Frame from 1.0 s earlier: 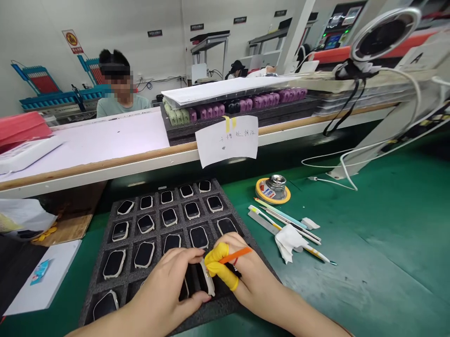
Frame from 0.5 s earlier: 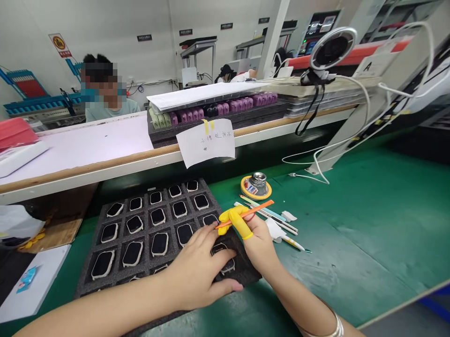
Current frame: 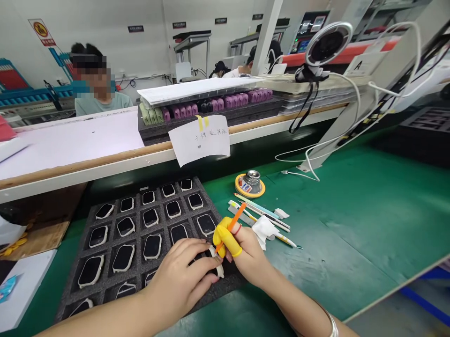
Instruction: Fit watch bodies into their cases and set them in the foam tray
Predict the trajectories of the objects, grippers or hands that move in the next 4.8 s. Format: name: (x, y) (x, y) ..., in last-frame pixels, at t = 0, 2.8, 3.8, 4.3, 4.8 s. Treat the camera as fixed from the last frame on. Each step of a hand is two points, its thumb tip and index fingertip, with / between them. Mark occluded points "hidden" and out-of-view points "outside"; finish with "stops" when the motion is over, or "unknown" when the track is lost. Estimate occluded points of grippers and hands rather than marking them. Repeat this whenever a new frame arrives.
orange pry stick: (231, 226) (224, 228) (167, 246) stops
black foam tray: (144, 248) (144, 248) (144, 248) (150, 244) (154, 240)
smartwatch in white case: (217, 262) (208, 256) stops
left hand: (212, 273)/(221, 263) (209, 263)/(226, 254) unknown
right hand: (218, 231)/(221, 248) (230, 209)/(228, 223) (236, 222)/(237, 219) unknown

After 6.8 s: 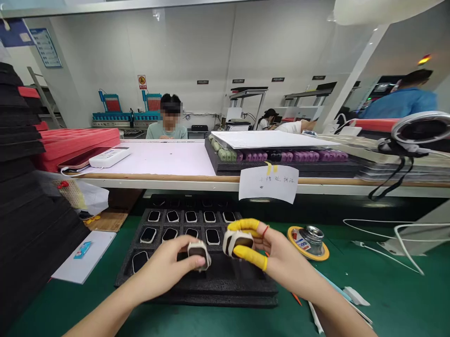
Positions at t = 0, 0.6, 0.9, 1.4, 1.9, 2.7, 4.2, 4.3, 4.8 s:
smartwatch in white case: (241, 243) (213, 240) (209, 247) (222, 259) (222, 261) (221, 263) (224, 268) (224, 260) (225, 258)
smartwatch in white case: (230, 243) (203, 244) (202, 246) (215, 260) (214, 262) (214, 265) (217, 271) (217, 263) (218, 260)
smartwatch in white case: (198, 254) (198, 251) (198, 248) (209, 265) (207, 265) (207, 270) (210, 280) (210, 270) (211, 263)
smartwatch in white case: (202, 262) (186, 250) (186, 243) (194, 253) (194, 253) (193, 257) (196, 270) (197, 260) (196, 249)
left hand: (204, 258)/(205, 248) (199, 225)/(217, 237) (213, 242)/(212, 239) (200, 238)/(217, 237) (227, 283)/(221, 244) (228, 286)/(221, 244) (225, 284)/(232, 261) (220, 282)/(224, 242) (227, 281)/(227, 254)
right hand: (233, 247)/(231, 234) (205, 246)/(211, 230) (198, 267)/(195, 224) (193, 286)/(200, 220) (195, 282)/(194, 232) (195, 290)/(195, 233) (198, 291)/(198, 224) (193, 290)/(202, 220) (195, 290)/(203, 230)

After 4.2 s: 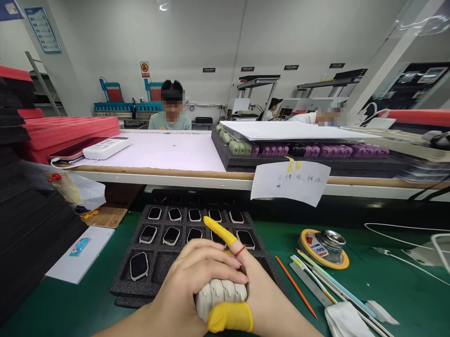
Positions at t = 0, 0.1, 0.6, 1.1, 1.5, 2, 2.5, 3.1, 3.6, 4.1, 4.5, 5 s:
smartwatch in white case: (240, 294) (240, 281) (244, 284) (245, 287) (239, 290) (224, 282) (249, 294) (267, 294) (268, 294) (268, 294) (276, 302) (259, 295)
smartwatch in white case: (229, 292) (228, 280) (231, 280) (232, 283) (226, 284) (211, 278) (233, 287) (250, 289) (251, 290) (252, 291) (258, 297) (243, 289)
smartwatch in white case: (217, 293) (217, 280) (219, 275) (219, 278) (213, 276) (200, 275) (220, 282) (235, 285) (236, 286) (237, 287) (241, 292) (229, 283)
smartwatch in white case: (205, 300) (206, 285) (207, 272) (207, 273) (202, 271) (190, 272) (207, 276) (220, 281) (221, 282) (221, 283) (225, 288) (215, 279)
left hand: (237, 307)/(249, 281) (230, 301)/(239, 255) (245, 312)/(241, 269) (223, 280)/(232, 264) (228, 286)/(229, 263) (232, 295)/(223, 258) (191, 237)/(200, 214) (154, 167)/(158, 161) (156, 174)/(162, 163) (155, 174)/(158, 162) (165, 174)/(170, 160) (212, 252)/(243, 262)
right hand: (206, 321)/(203, 227) (198, 315)/(209, 223) (201, 315)/(213, 241) (200, 306)/(211, 244) (200, 297)/(208, 248) (191, 295)/(194, 242) (190, 309)/(200, 233) (225, 317)/(242, 248) unknown

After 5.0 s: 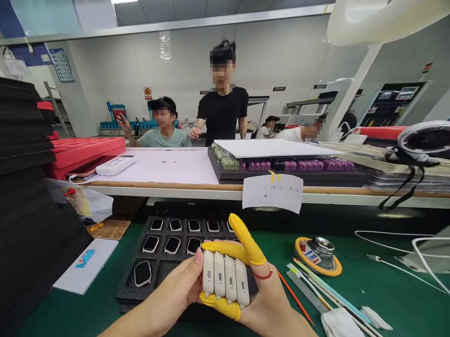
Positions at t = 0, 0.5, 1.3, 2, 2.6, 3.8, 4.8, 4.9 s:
smartwatch in white case: (242, 282) (231, 285) (231, 291) (233, 288) (224, 281) (213, 270) (204, 275) (204, 276)
smartwatch in white case: (230, 278) (220, 281) (221, 291) (222, 283) (214, 280) (203, 274) (189, 271) (188, 272)
smartwatch in white case: (219, 274) (210, 276) (211, 293) (211, 281) (204, 282) (194, 275) (182, 269) (182, 270)
smartwatch in white case: (208, 271) (199, 272) (200, 299) (201, 279) (193, 286) (186, 275) (177, 267) (176, 268)
left hand: (205, 247)/(233, 260) (219, 281)/(229, 269) (232, 308)/(239, 282) (235, 321)/(237, 278) (227, 302)/(225, 263) (202, 254)/(223, 259) (188, 254)/(216, 262) (188, 254)/(216, 263)
right hand: (203, 298)/(214, 242) (198, 301)/(202, 243) (207, 314)/(200, 233) (201, 300)/(202, 252) (247, 286)/(235, 221) (217, 282)/(221, 271) (202, 297)/(206, 249) (201, 297)/(205, 248)

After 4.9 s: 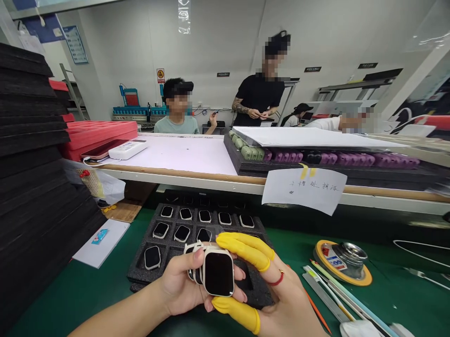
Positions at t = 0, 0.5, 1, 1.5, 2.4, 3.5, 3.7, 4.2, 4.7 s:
smartwatch in white case: (219, 272) (218, 270) (221, 265) (226, 273) (252, 277) (264, 278) stops
smartwatch in white case: (202, 266) (203, 265) (207, 263) (207, 265) (226, 277) (150, 186) (153, 184) (153, 202) (147, 217)
smartwatch in white case: (195, 263) (196, 262) (198, 262) (199, 261) (215, 276) (134, 191) (138, 188) (139, 204) (131, 220)
smartwatch in white case: (188, 260) (189, 259) (191, 260) (193, 258) (206, 273) (122, 191) (126, 188) (127, 204) (118, 220)
left hand: (202, 248)/(233, 260) (203, 248)/(232, 254) (207, 248)/(230, 251) (211, 242)/(229, 251) (229, 253)/(235, 260) (146, 173)/(156, 172) (155, 171)/(161, 171) (156, 189)/(163, 186) (153, 203)/(158, 198)
right hand: (214, 292)/(222, 244) (262, 299)/(258, 264) (238, 301)/(224, 286) (223, 286)/(225, 249) (251, 281)/(244, 252) (273, 286)/(261, 271) (272, 284)/(261, 265) (267, 282)/(256, 264) (264, 280)/(252, 264)

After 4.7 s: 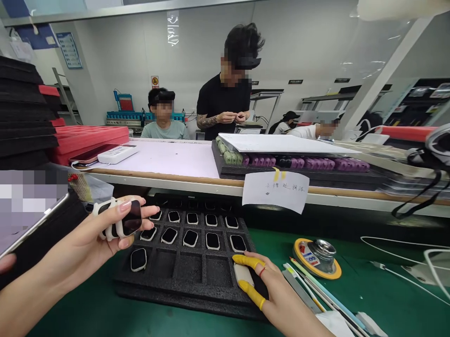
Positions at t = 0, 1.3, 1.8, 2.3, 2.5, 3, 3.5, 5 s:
smartwatch in white case: (129, 217) (185, 263) (212, 250) (210, 254) (208, 254) (209, 256) (211, 258) (235, 257)
smartwatch in white case: (114, 220) (175, 263) (201, 252) (198, 254) (196, 255) (196, 258) (198, 260) (223, 258)
smartwatch in white case: (101, 220) (167, 262) (194, 254) (192, 255) (190, 256) (190, 259) (192, 261) (215, 258)
left hand: (135, 204)/(141, 200) (191, 237)/(197, 249) (208, 230)/(218, 238) (205, 227)/(219, 244) (204, 227)/(218, 248) (204, 229)/(219, 252) (206, 232)/(218, 254) (228, 231)/(245, 249)
right hand: (243, 277)/(233, 263) (308, 286)/(274, 260) unknown

